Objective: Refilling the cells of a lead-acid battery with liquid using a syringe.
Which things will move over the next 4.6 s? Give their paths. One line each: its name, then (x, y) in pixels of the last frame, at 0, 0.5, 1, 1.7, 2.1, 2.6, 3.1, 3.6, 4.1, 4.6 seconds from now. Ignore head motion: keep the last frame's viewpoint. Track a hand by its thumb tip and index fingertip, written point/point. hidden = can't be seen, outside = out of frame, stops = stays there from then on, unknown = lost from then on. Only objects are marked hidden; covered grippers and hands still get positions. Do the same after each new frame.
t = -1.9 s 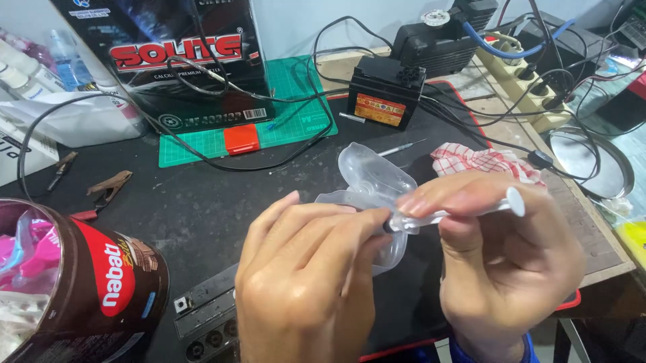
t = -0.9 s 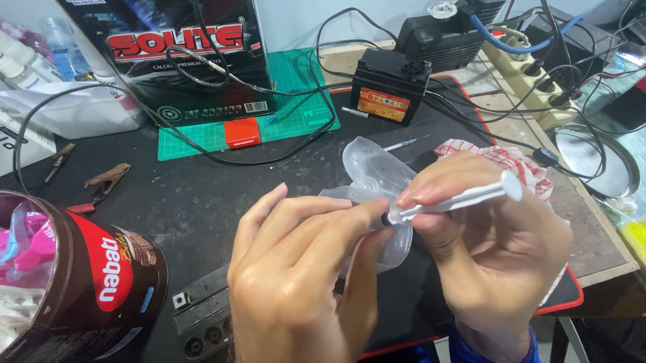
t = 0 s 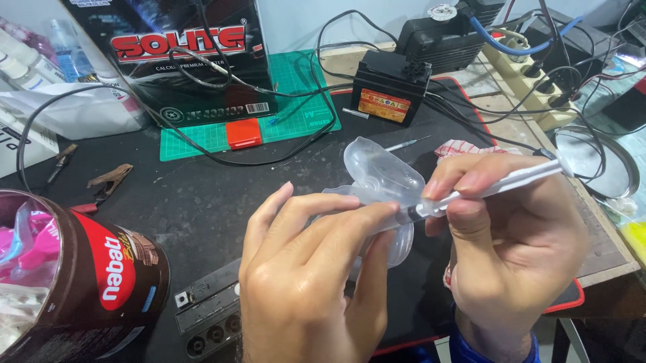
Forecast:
clear syringe with white plunger and blue needle hub: (430, 208) (422, 212) (429, 213) (419, 209) (418, 205) (472, 205) (469, 175) (297, 335) outside outside
left hand: (384, 223)/(394, 215) (387, 213)/(391, 219) (384, 212)/(386, 219) (375, 213)/(386, 215) (397, 241)/(369, 193) (258, 349)/(187, 267) (238, 356)/(164, 273) (221, 360)/(172, 288) outside/(165, 294) outside/(165, 294)
right hand: (461, 191)/(464, 194) (448, 197)/(452, 201) (477, 194)/(469, 198) (452, 214)/(437, 195) (418, 211)/(401, 201) (501, 225)/(484, 173) (509, 224)/(469, 188) outside/(397, 337) unknown

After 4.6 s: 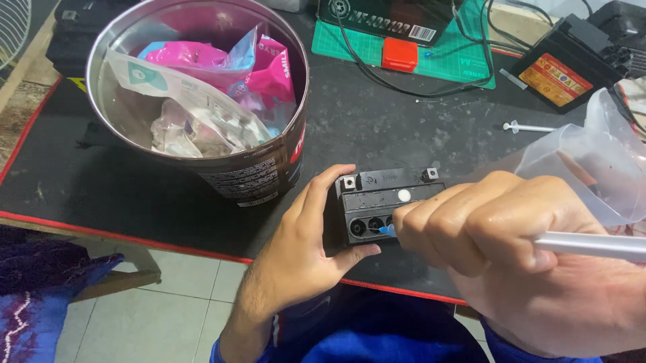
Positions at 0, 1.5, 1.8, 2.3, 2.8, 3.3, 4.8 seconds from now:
clear syringe with white plunger and blue needle hub: (510, 240) (561, 221) (549, 214) (546, 213) (532, 213) (558, 210) (558, 212)

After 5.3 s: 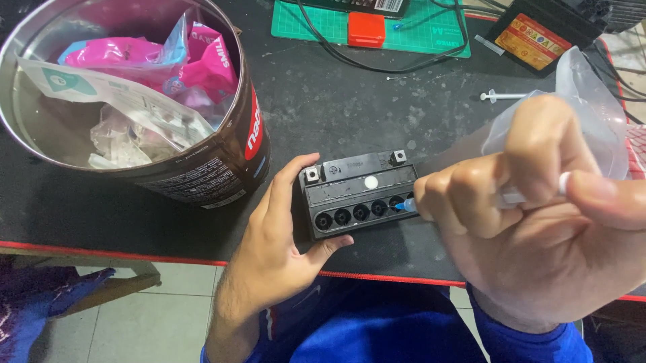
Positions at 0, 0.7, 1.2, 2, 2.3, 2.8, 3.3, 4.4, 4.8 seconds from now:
clear syringe with white plunger and blue needle hub: (485, 197) (511, 194) (508, 195) (530, 196) (523, 199) (635, 181) outside outside outside
left hand: (349, 239)/(312, 158) (348, 240)/(311, 155) (348, 237)/(310, 153) (347, 237)/(307, 152) (349, 237)/(308, 150) (350, 235)/(311, 161) (350, 220)/(319, 145) outside outside
right hand: (577, 181)/(537, 183) (605, 185)/(565, 191) (593, 187)/(560, 185) (613, 198)/(593, 188) (581, 199)/(575, 193) unknown

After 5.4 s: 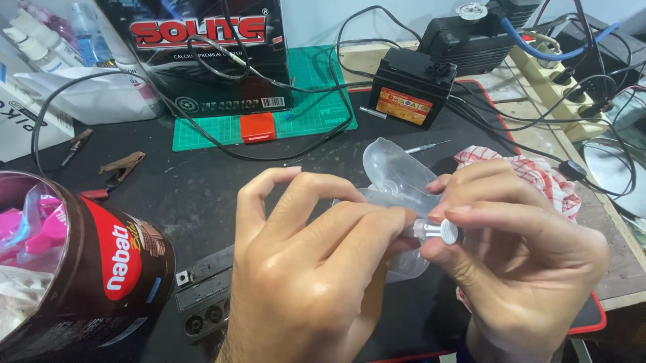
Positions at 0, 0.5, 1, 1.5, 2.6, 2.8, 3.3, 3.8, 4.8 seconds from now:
clear syringe with white plunger and blue needle hub: (412, 230) (412, 227) (422, 233) (414, 234) (424, 239) (437, 236) (459, 237) (427, 239) (420, 241)
left hand: (385, 215)/(400, 225) (408, 213)/(400, 235) (404, 217)/(405, 238) (433, 232)/(416, 219) (420, 238)/(412, 232) (424, 239)/(406, 235) (411, 222)/(406, 239) (430, 240)/(411, 230) (427, 236)/(410, 234)
right hand: (423, 244)/(448, 218) (451, 229)/(491, 258) (492, 237)/(564, 252) (443, 237)/(455, 211) (491, 236)/(494, 221) (487, 238)/(490, 204) (526, 243)/(532, 240) (469, 244)/(467, 231) (443, 238)/(442, 232)

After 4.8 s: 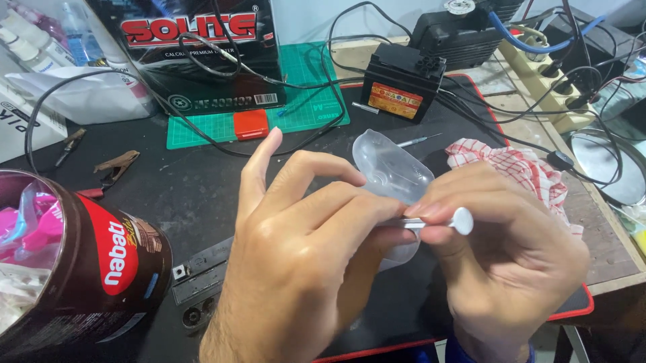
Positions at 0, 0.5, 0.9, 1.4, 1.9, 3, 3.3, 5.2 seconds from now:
clear syringe with white plunger and blue needle hub: (404, 223) (411, 224) (418, 217) (428, 233) (428, 229) (426, 221) (416, 215) (475, 193)
left hand: (410, 218)/(394, 216) (413, 225)/(403, 217) (400, 216)/(406, 199) (412, 208)/(429, 219) (400, 209)/(425, 218) (394, 201)/(419, 204) (388, 196)/(413, 197) (221, 333)/(161, 271)
right hand: (426, 220)/(425, 216) (451, 214)/(454, 212) (452, 213)/(455, 210) (502, 234)/(487, 228) (518, 234)/(494, 227) (502, 226)/(486, 212) (470, 216)/(453, 200) (504, 195)/(502, 169)

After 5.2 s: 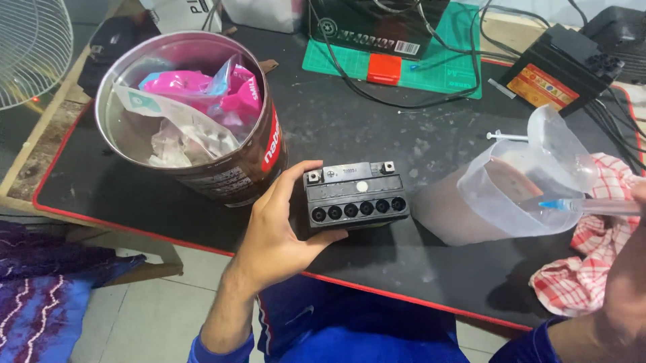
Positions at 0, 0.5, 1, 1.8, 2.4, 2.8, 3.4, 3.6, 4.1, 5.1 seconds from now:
clear syringe with white plunger and blue needle hub: (621, 207) (593, 220) (544, 243) (478, 241) (456, 240) (464, 239) (466, 242) (462, 239) (431, 242) (421, 237)
left hand: (344, 234)/(319, 165) (339, 251)/(316, 181) stops

